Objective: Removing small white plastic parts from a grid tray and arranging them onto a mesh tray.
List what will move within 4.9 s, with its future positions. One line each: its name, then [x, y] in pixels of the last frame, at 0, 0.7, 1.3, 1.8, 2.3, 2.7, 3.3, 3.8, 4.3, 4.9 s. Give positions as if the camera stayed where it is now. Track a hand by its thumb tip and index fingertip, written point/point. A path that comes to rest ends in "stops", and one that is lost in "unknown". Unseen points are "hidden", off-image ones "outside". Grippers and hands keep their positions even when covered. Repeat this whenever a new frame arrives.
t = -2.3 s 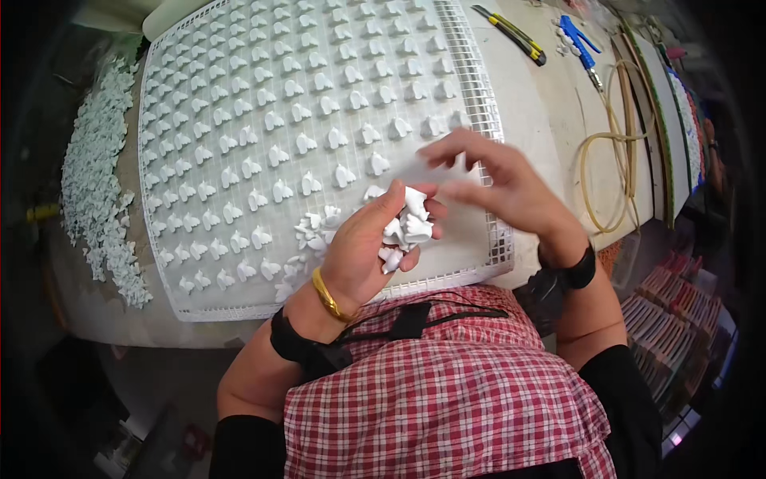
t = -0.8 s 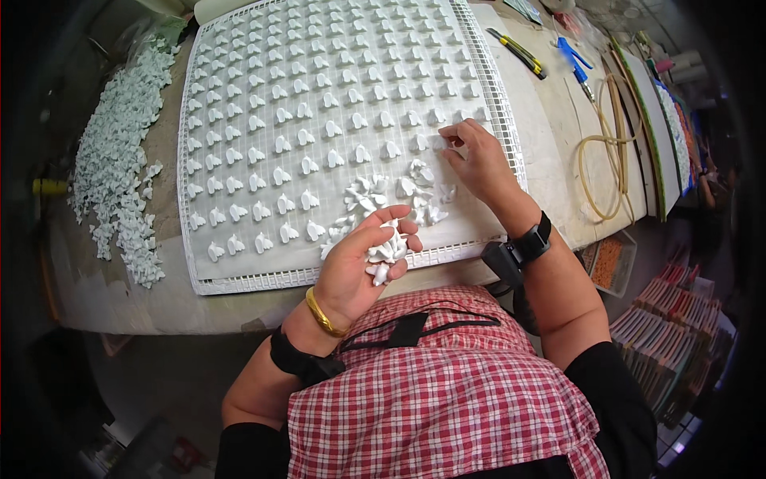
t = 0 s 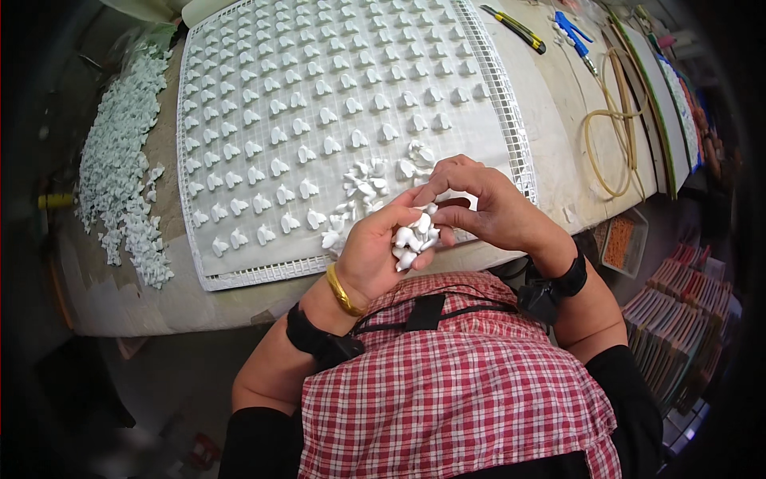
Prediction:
handful of small white plastic parts: [414, 238] [396, 195] [402, 198] [412, 224] [411, 223] [390, 206] [336, 270] [320, 292] [356, 275] hidden
small white plastic part: [430, 210] [435, 179] [464, 153] [476, 128] [519, 141] stops
small white plastic part: hidden hidden hidden hidden [439, 183] [441, 184] [500, 133] [515, 138] [535, 145] [535, 145]
cluster of loose white plastic parts: [356, 198] [356, 198] [356, 198] [356, 198] [356, 198] [356, 198] [356, 198] [356, 198] [384, 199] [398, 207]
left hand: [412, 205]/[443, 185] [419, 190]/[416, 181] [417, 187]/[424, 178] [421, 196]/[439, 186] [417, 189]/[430, 184] [415, 194]/[419, 188] [319, 234]/[344, 224] [317, 247]/[337, 248] [348, 240]/[366, 239] [390, 225]/[373, 194]
right hand: [439, 218]/[425, 201] [430, 201]/[440, 181] [459, 163]/[460, 151] [476, 142]/[478, 129] [449, 192]/[447, 170] [436, 198]/[423, 197] [498, 144]/[498, 129] [491, 157]/[488, 133] [401, 213]/[396, 150] [420, 232]/[408, 181]

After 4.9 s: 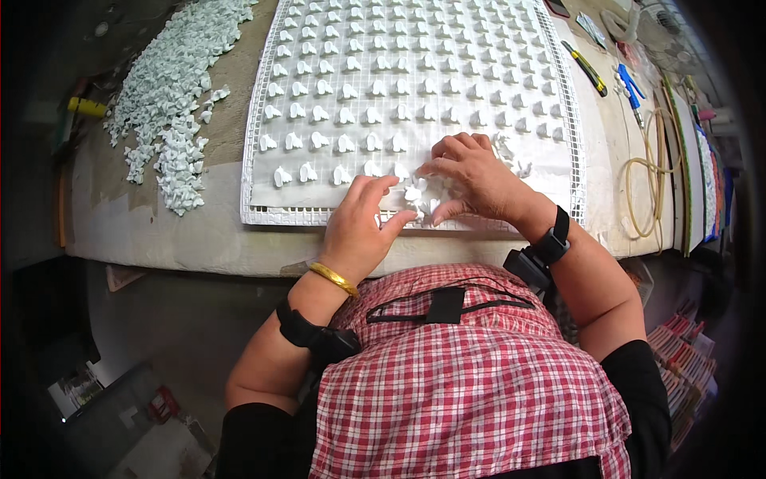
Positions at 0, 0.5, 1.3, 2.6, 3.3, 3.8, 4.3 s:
cluster of loose white plastic parts: [421, 195] [413, 207] [410, 217] hidden hidden hidden hidden
small white plastic part: hidden hidden hidden hidden [467, 184] [445, 154] [431, 160]
left hand: [408, 216]/[393, 184] [415, 235]/[404, 195] [402, 226]/[401, 219] [395, 210]/[432, 213] [395, 234]/[417, 223] [400, 227]/[426, 217] [406, 225]/[438, 213]
right hand: [437, 225]/[428, 172] [431, 236]/[430, 191] [420, 227]/[404, 198] [439, 184]/[437, 161] [467, 196]/[464, 182] [441, 166]/[447, 152] [440, 213]/[431, 188]

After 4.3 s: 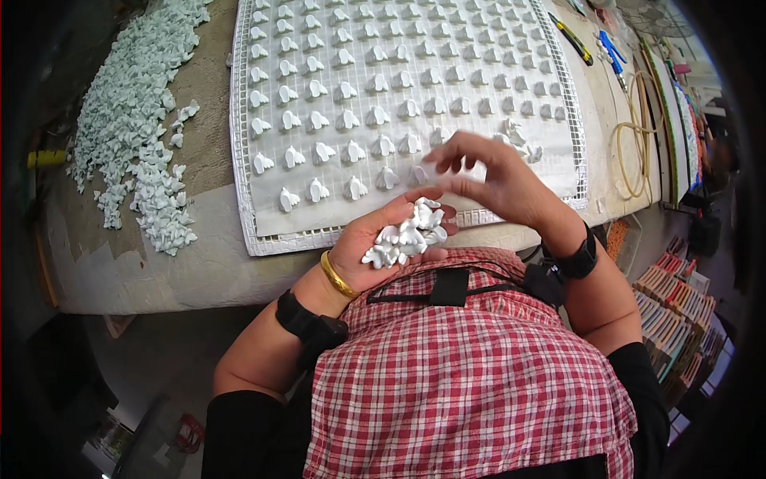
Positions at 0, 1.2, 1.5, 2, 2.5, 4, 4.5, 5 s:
small white plastic part: hidden [439, 201] [442, 173] stops
left hand: [406, 202]/[438, 192] [416, 211]/[437, 209] [412, 208]/[437, 209] [416, 222]/[434, 212] [414, 216]/[435, 209] [407, 215]/[428, 208] [404, 215]/[426, 206] [399, 211]/[424, 207]
right hand: [442, 192]/[433, 165] [447, 219]/[438, 191] [447, 184]/[442, 162] [463, 160]/[462, 140] [443, 151]/[442, 133] [475, 150]/[479, 135] [494, 134]/[496, 120] [499, 182]/[495, 170]

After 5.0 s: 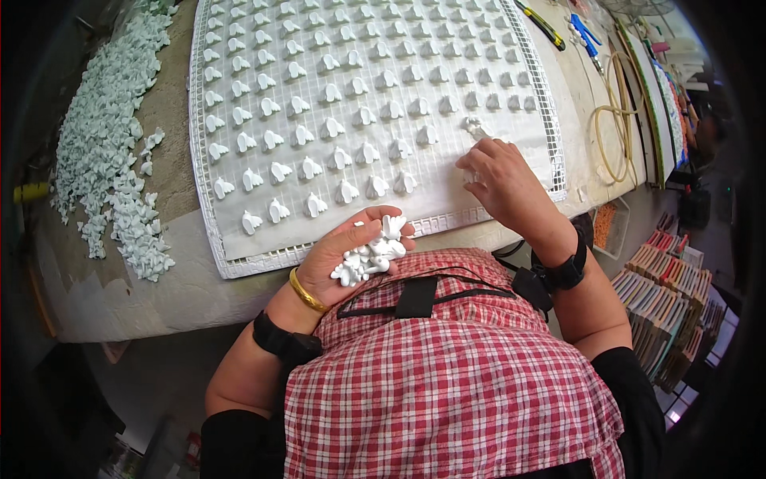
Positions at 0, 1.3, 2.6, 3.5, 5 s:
handful of small white plastic parts: [370, 253] [371, 253] [369, 251] [370, 252] [352, 253]
small white plastic part: [468, 175] [440, 182] [421, 173] stops
small white plastic part: hidden hidden hidden [455, 141] [443, 129]
left hand: [370, 221]/[397, 213] [371, 222]/[398, 213] [368, 222]/[393, 212] [371, 225]/[395, 214] [351, 218]/[376, 214]
right hand: [473, 181]/[468, 168] [447, 193]/[446, 180] [469, 129]/[474, 118] [453, 150]/[459, 138] [464, 182]/[469, 175]

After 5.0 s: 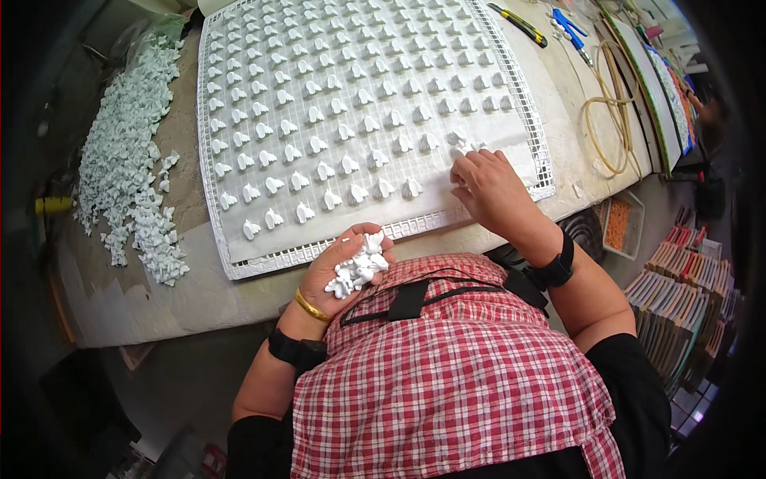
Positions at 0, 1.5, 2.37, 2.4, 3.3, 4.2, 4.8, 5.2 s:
small white plastic part: [458, 180] [439, 183] stops
right hand: [458, 188]/[463, 181] [445, 187]/[448, 173] [465, 139]/[458, 123] [465, 139]/[458, 123] [477, 142]/[467, 132] stops

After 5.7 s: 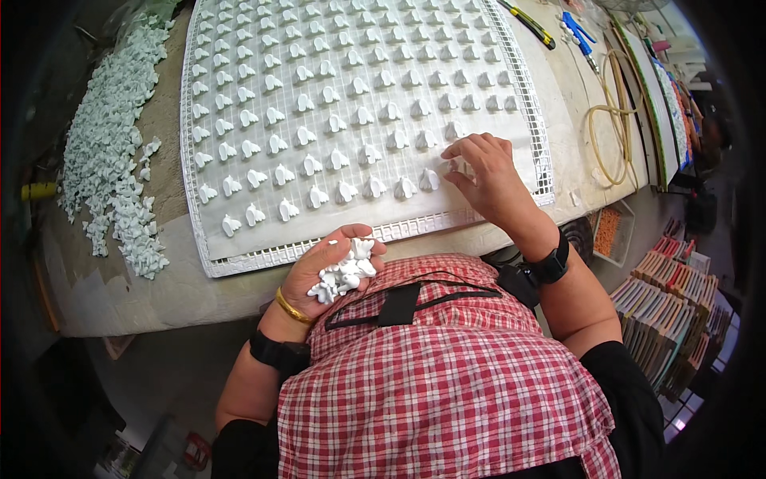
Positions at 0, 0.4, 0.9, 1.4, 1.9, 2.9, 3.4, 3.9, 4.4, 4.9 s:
handful of small white plastic parts: [342, 271] [343, 270] [342, 269] [342, 269] [339, 267] [321, 263] [359, 257] [366, 259] stops
small white plastic part: hidden hidden hidden [462, 165] [453, 173] [376, 183] stops
small white plastic part: hidden hidden hidden hidden hidden [455, 145] [430, 144] [423, 169] [431, 158] [424, 137]
left hand: [341, 239]/[368, 230] [339, 236]/[367, 230] [338, 236]/[365, 228] [337, 236]/[365, 229] [333, 235]/[361, 226] [311, 231]/[335, 222] [361, 220]/[384, 215] [362, 223]/[388, 217] stops
right hand: [454, 174]/[451, 160] [468, 175]/[467, 164] [461, 168]/[464, 155] [463, 175]/[456, 159] [459, 182]/[455, 165] [479, 120]/[476, 101] [434, 156]/[427, 140] [438, 176]/[426, 169] [438, 172]/[431, 156] [428, 144]/[418, 132]

